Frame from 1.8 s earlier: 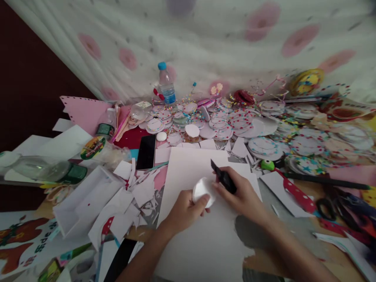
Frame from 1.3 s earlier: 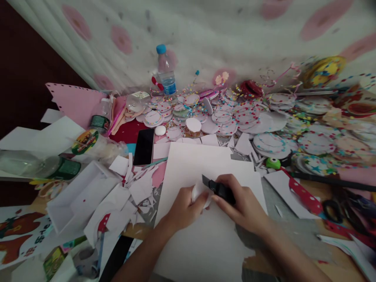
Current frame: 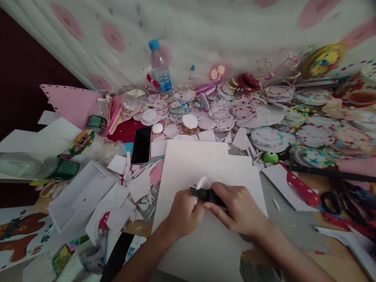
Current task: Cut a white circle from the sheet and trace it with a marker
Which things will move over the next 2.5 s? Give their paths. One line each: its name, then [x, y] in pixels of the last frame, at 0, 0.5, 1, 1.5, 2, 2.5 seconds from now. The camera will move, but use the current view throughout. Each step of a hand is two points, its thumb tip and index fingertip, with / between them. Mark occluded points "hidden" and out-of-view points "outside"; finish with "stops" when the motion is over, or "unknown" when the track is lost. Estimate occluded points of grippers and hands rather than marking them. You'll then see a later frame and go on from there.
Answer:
white foam circle: [201, 186] [200, 187] [201, 188] [199, 196] [201, 193] [196, 186]
black utility knife: [210, 197] [210, 197] [210, 197] [221, 185] [221, 186] [213, 205]
left hand: [203, 199]/[199, 209] [203, 200]/[198, 211] [205, 201]/[200, 214] [205, 196]/[201, 213] [206, 198]/[208, 182] [202, 205]/[203, 182]
right hand: [206, 203]/[214, 202] [204, 203]/[214, 203] [204, 203]/[213, 202] [212, 190]/[221, 193] [210, 192]/[209, 184] [209, 212]/[211, 204]

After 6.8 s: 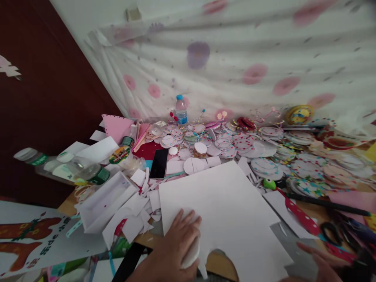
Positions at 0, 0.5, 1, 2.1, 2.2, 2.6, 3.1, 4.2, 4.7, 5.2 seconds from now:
white foam circle: [191, 252] [176, 177] hidden [232, 205] [232, 205] [232, 205] [217, 221] hidden hidden [228, 206]
black utility knife: hidden hidden [302, 239] [287, 213] [278, 205] [242, 183] [251, 188] stops
large white foam sheet: [220, 219] [212, 213] [212, 222] [204, 220] [195, 217] [176, 231] [187, 252] [203, 240] stops
black marker with green end: [329, 204] [329, 204] [329, 204] [329, 204] [329, 204] [329, 204] [329, 204] [329, 204] [307, 197] [282, 207]
left hand: [192, 261]/[203, 241] [183, 182]/[180, 166] [186, 184]/[185, 176] [186, 183]/[179, 185] [179, 183]/[173, 185] [156, 203]/[156, 202] [155, 233]/[156, 233] [228, 228]/[239, 210] [227, 238]/[237, 211] [229, 217]/[227, 187]

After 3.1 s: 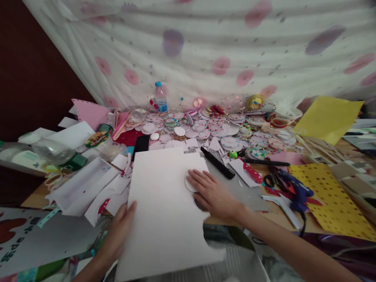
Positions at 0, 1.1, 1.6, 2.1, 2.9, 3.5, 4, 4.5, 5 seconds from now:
white foam circle: [192, 183] hidden hidden [199, 168] stops
large white foam sheet: [167, 211] [178, 193] stops
black marker with green end: [268, 162] [268, 162] [257, 161] [233, 159] [189, 178] [186, 175] [188, 172] [188, 166] [200, 167]
black marker cap: hidden hidden hidden [204, 157] [181, 167] [160, 176] [160, 176] [161, 173] [178, 170]
left hand: [138, 200]/[139, 204] [200, 187]/[208, 172] [200, 196]/[207, 175] [197, 171]/[196, 150] [171, 169]/[176, 171] [178, 173]/[172, 193] [173, 167]/[181, 172] [174, 165]/[183, 171] [173, 168]/[186, 170]
right hand: [195, 195]/[186, 179] [265, 158]/[261, 154] [253, 161]/[249, 159] [241, 156]/[244, 149] [200, 182]/[195, 181] [205, 172]/[200, 172] [208, 165]/[211, 172] [206, 156]/[208, 163] [216, 161]/[213, 157]

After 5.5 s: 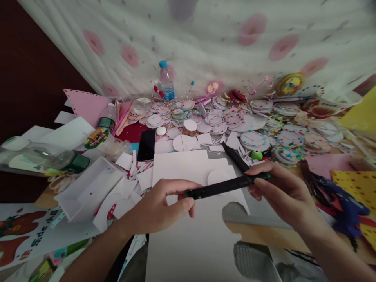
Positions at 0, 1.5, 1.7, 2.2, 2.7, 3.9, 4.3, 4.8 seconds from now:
white foam circle: [217, 179] [217, 179] [214, 179] [212, 172] [208, 173] [199, 176] [200, 180] [198, 182]
large white foam sheet: [192, 218] [192, 218] [186, 212] [178, 204] [174, 210] stops
black marker with green end: [226, 186] [300, 183] [249, 169] [240, 166] [241, 164] [236, 151] [228, 157] [206, 152]
black marker cap: [190, 194] [211, 206] [214, 211] [216, 202] [214, 199] [213, 201] [212, 209] [216, 205]
left hand: [191, 201]/[204, 190] [216, 212]/[214, 204] [220, 216]/[228, 198] [222, 209]/[223, 188] [218, 202]/[218, 186] [213, 199]/[210, 188] [214, 208]/[210, 191] [217, 203]/[213, 193]
right hand: [256, 180]/[250, 174] [264, 167]/[255, 161] [232, 158]/[232, 158] [225, 158]/[225, 158] [225, 156]/[225, 156] [221, 145]/[222, 149] [211, 153]/[214, 161] [193, 159]/[197, 163]

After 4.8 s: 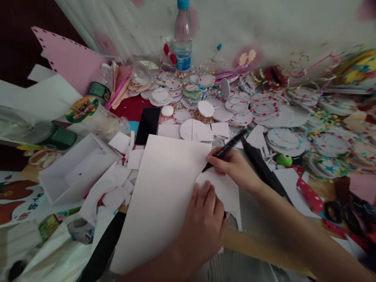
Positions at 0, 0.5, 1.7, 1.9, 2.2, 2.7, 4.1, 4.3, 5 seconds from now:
black marker with green end: [225, 150] [199, 155] [235, 159] [246, 165] [257, 186] [259, 228] [191, 233] [200, 244] [252, 238]
black marker cap: [225, 215] hidden [224, 215] [221, 216] [216, 210] [219, 197] hidden hidden [228, 185]
left hand: [227, 214]/[221, 199] [230, 215]/[220, 200] [228, 215]/[220, 198] [227, 217]/[219, 195] [225, 217]/[216, 205] [230, 203]/[216, 205] unknown
right hand: [205, 156]/[209, 160] [188, 169]/[193, 172] [210, 164]/[218, 167] [216, 163]/[226, 172] [226, 174]/[236, 185] [229, 199]/[236, 213] [197, 210]/[191, 214] [201, 218]/[195, 224] [230, 223]/[222, 226]

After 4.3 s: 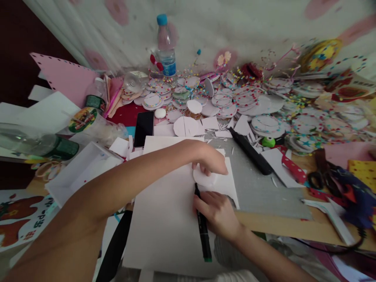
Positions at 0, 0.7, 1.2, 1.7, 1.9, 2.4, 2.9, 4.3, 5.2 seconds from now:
white foam circle: [204, 175] [204, 175] [204, 175] [194, 173] [190, 172] [177, 168] [177, 173] stops
black marker with green end: [203, 224] [246, 210] [251, 197] [254, 193] [258, 190] [290, 187] [297, 214] hidden [227, 233]
black marker cap: hidden [220, 168] [221, 166] [219, 173] [218, 176] [189, 185] [211, 202] hidden [194, 228]
right hand: [201, 202]/[197, 208] [227, 201]/[220, 205] [230, 194]/[226, 194] [230, 190]/[230, 190] [233, 187]/[232, 187] [277, 174]/[258, 176] [268, 195]/[258, 202] outside [242, 258]/[227, 239]

